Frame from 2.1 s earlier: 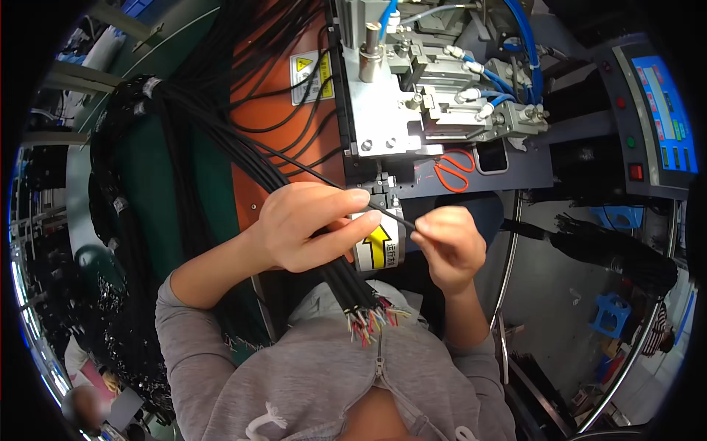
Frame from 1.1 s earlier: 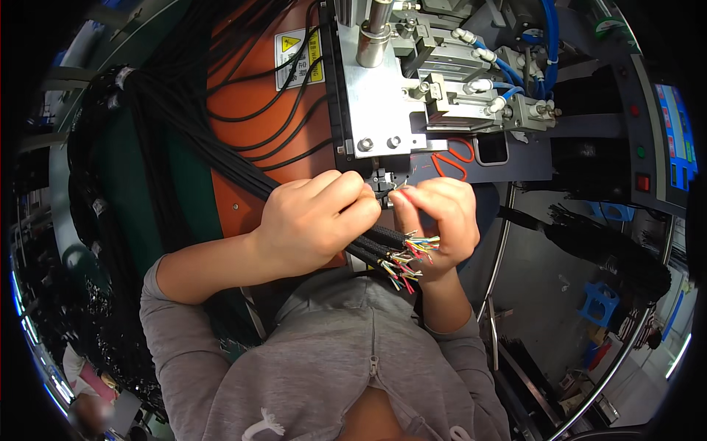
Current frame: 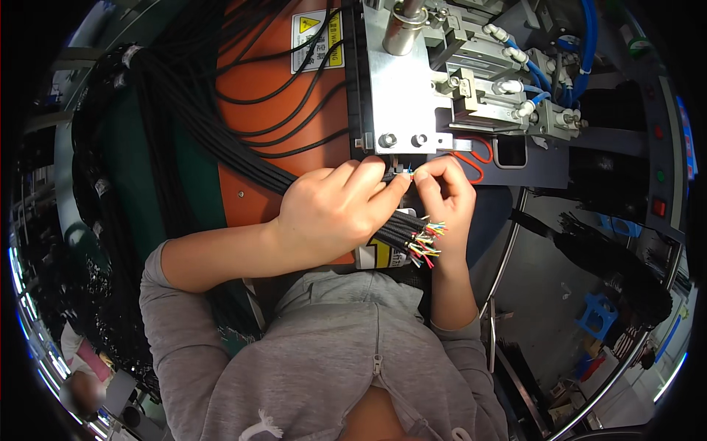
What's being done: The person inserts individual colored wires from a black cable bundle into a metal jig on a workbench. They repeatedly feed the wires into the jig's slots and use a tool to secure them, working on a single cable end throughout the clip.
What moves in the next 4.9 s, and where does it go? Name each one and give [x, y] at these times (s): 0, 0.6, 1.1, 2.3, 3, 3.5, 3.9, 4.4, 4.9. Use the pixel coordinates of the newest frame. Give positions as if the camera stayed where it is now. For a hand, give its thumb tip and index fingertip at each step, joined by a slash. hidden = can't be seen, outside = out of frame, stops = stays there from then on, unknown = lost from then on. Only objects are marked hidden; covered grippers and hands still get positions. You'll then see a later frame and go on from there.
single black cable: [392, 176] [394, 173] [333, 148] [333, 148] [333, 148] [333, 148] [333, 148] [333, 148] hidden
single black cable: hidden hidden [408, 217] [406, 197] [399, 176] [395, 175] [396, 177] [397, 166] [326, 147]
left hand: [372, 192]/[397, 175] [367, 192]/[377, 179] [379, 214]/[383, 195] [376, 210]/[378, 202] [378, 200]/[405, 178] [378, 191]/[403, 176] [372, 191]/[403, 174] [374, 190]/[394, 173] [358, 191]/[369, 172]
right hand: [418, 172]/[419, 176] [418, 171]/[423, 167] [411, 234]/[414, 222] [406, 191]/[424, 185] [419, 172]/[423, 174] [413, 173]/[416, 177] [413, 173]/[418, 175] [407, 166]/[412, 166] [416, 202]/[416, 190]

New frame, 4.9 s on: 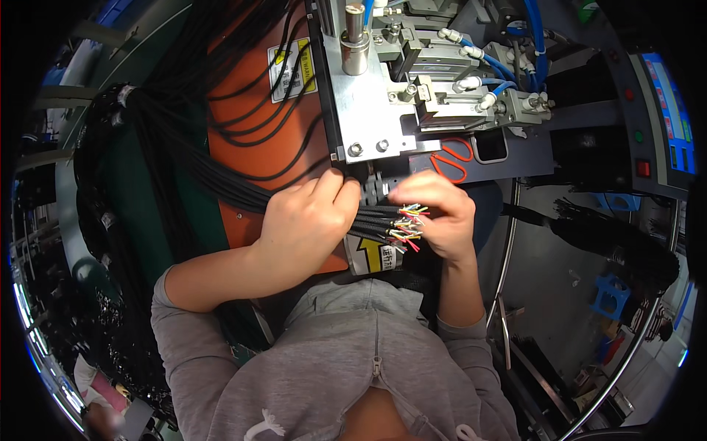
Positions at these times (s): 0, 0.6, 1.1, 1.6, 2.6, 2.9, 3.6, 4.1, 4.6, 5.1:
single black cable: hidden [397, 205] [383, 201] [382, 197] [376, 178] [372, 175] [306, 166] hidden hidden hidden
single black cable: hidden hidden hidden hidden hidden hidden [381, 218] [373, 199] [389, 210] [382, 199]
left hand: [344, 203]/[352, 184] [371, 223]/[381, 195] [372, 218]/[369, 199] [363, 210]/[369, 202] [364, 200]/[385, 180] [353, 201]/[371, 183] [362, 229]/[378, 200] [365, 233]/[375, 204] [372, 240]/[376, 199] [358, 221]/[365, 203]
right hand: [399, 206]/[397, 194] [391, 211]/[406, 199] [381, 202]/[390, 193] [394, 204]/[406, 202] [395, 173]/[397, 182] [388, 172]/[397, 172] [392, 234]/[390, 221] [405, 211]/[412, 202] [387, 210]/[403, 193] [391, 200]/[407, 196]

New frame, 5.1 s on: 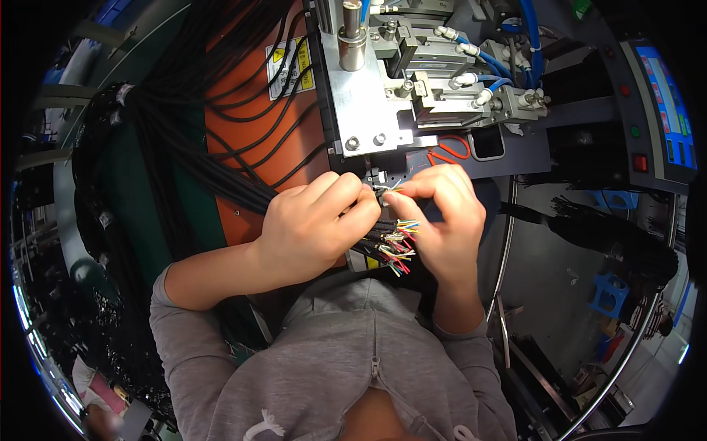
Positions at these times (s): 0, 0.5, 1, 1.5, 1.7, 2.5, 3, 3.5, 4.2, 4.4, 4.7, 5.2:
bundle of black cables: [223, 179] [226, 183] [227, 190] [226, 183] [220, 178] [241, 136] [245, 123] [260, 114] [230, 139] [231, 142] [230, 144] [235, 140]
single black cable: [379, 194] [392, 194] [377, 179] [384, 170] hidden hidden hidden hidden hidden hidden hidden hidden
left hand: [355, 216]/[362, 198] [362, 211]/[385, 190] [361, 202]/[379, 182] [368, 202]/[369, 193] [365, 196]/[375, 175] [376, 203]/[367, 181] [389, 202]/[379, 174] [408, 186]/[404, 165] [380, 218]/[366, 196] stops
right hand: [388, 195]/[404, 191] [400, 196]/[410, 192] [392, 179]/[399, 181] [395, 172]/[400, 168] [397, 167]/[401, 164] [390, 179]/[407, 198] [318, 126]/[337, 146] [316, 123]/[334, 145] [361, 113]/[375, 143] [369, 111]/[380, 143] [371, 107]/[381, 140] [376, 86]/[384, 122]

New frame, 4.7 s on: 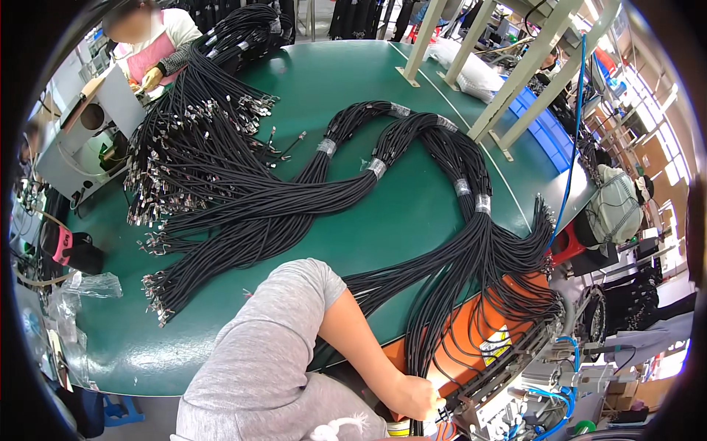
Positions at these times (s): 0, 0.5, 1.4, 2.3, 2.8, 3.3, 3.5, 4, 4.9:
bundle of black cables: [435, 300] [436, 301] [435, 298] [442, 300] [422, 316] [424, 320] [429, 325] [455, 340] [440, 335]
single black cable: hidden hidden hidden hidden hidden hidden [431, 415] [452, 428] [447, 418]
left hand: [407, 417]/[422, 406] [404, 414]/[421, 404] [401, 415]/[419, 405] [412, 412]/[420, 405] [410, 404]/[433, 400] [413, 396]/[440, 398] [412, 403]/[438, 403] [416, 422]/[453, 419] [429, 409]/[436, 412]
right hand: [462, 377]/[440, 389] [476, 375]/[452, 386] [419, 404]/[395, 417] [409, 423]/[386, 438] outside outside [421, 425]/[435, 415] [435, 421]/[448, 423] [437, 417]/[445, 422]

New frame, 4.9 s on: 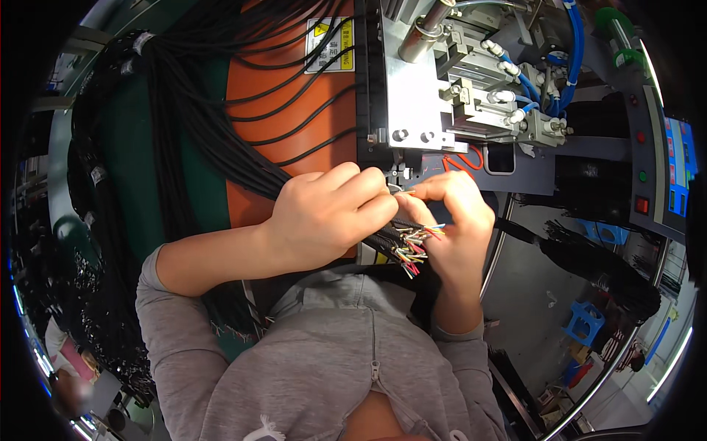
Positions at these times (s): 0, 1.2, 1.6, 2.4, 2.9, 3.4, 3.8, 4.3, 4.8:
bundle of black cables: [230, 158] [244, 152] [238, 148] [244, 139] [241, 147] stops
single black cable: [395, 193] [400, 172] [391, 173] [325, 144] stops
single black cable: hidden hidden hidden [405, 192] [405, 199] [412, 191] [399, 175] [396, 173] [393, 174]
left hand: [372, 202]/[378, 198] [385, 188]/[404, 175] [361, 190]/[375, 175] [390, 202]/[397, 184] [385, 208]/[386, 193] [380, 203]/[402, 190] [380, 195]/[406, 178] [382, 191]/[397, 176] [368, 194]/[379, 181]
right hand: [399, 195]/[414, 190] [415, 172]/[413, 177] [410, 166]/[411, 169] [403, 189]/[431, 181] [406, 207]/[421, 194] [419, 199]/[423, 199] [415, 180]/[419, 182] [409, 174]/[409, 178] [408, 175]/[413, 173]

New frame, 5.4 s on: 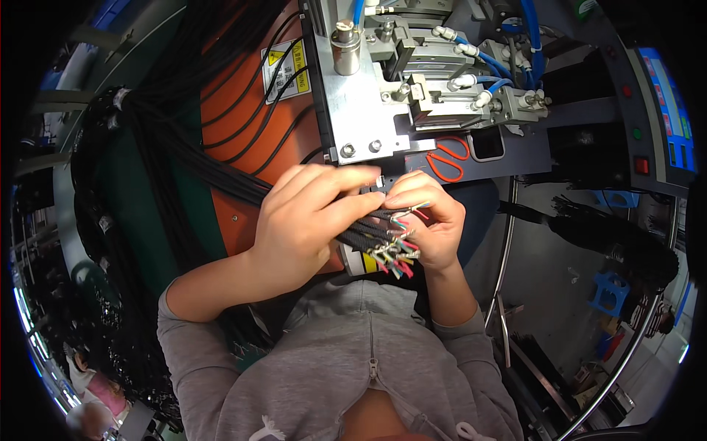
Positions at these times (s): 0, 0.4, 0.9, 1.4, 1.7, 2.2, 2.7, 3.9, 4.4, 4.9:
bundle of black cables: [219, 176] [219, 178] [220, 188] [222, 191] [226, 195] [223, 191] stops
single black cable: [384, 213] [384, 207] [376, 198] [375, 186] [373, 183] [372, 175] hidden hidden hidden hidden
single black cable: hidden hidden hidden hidden hidden hidden [389, 206] [391, 194] [374, 183] [371, 173]
left hand: [354, 219]/[370, 198] [363, 236]/[374, 203] [358, 216]/[353, 213] [359, 212]/[382, 189] [354, 206]/[379, 183] [354, 200]/[364, 184] [361, 215]/[383, 183] [361, 215]/[384, 194] [357, 203]/[378, 182] [358, 196]/[365, 181]
right hand: [387, 219]/[387, 203] [390, 211]/[410, 196] [386, 196]/[400, 192] [397, 179]/[400, 177] [393, 179]/[398, 183] [389, 171]/[393, 173] [386, 209]/[394, 198] [398, 195]/[403, 189] [392, 178]/[398, 180] [385, 175]/[391, 170]

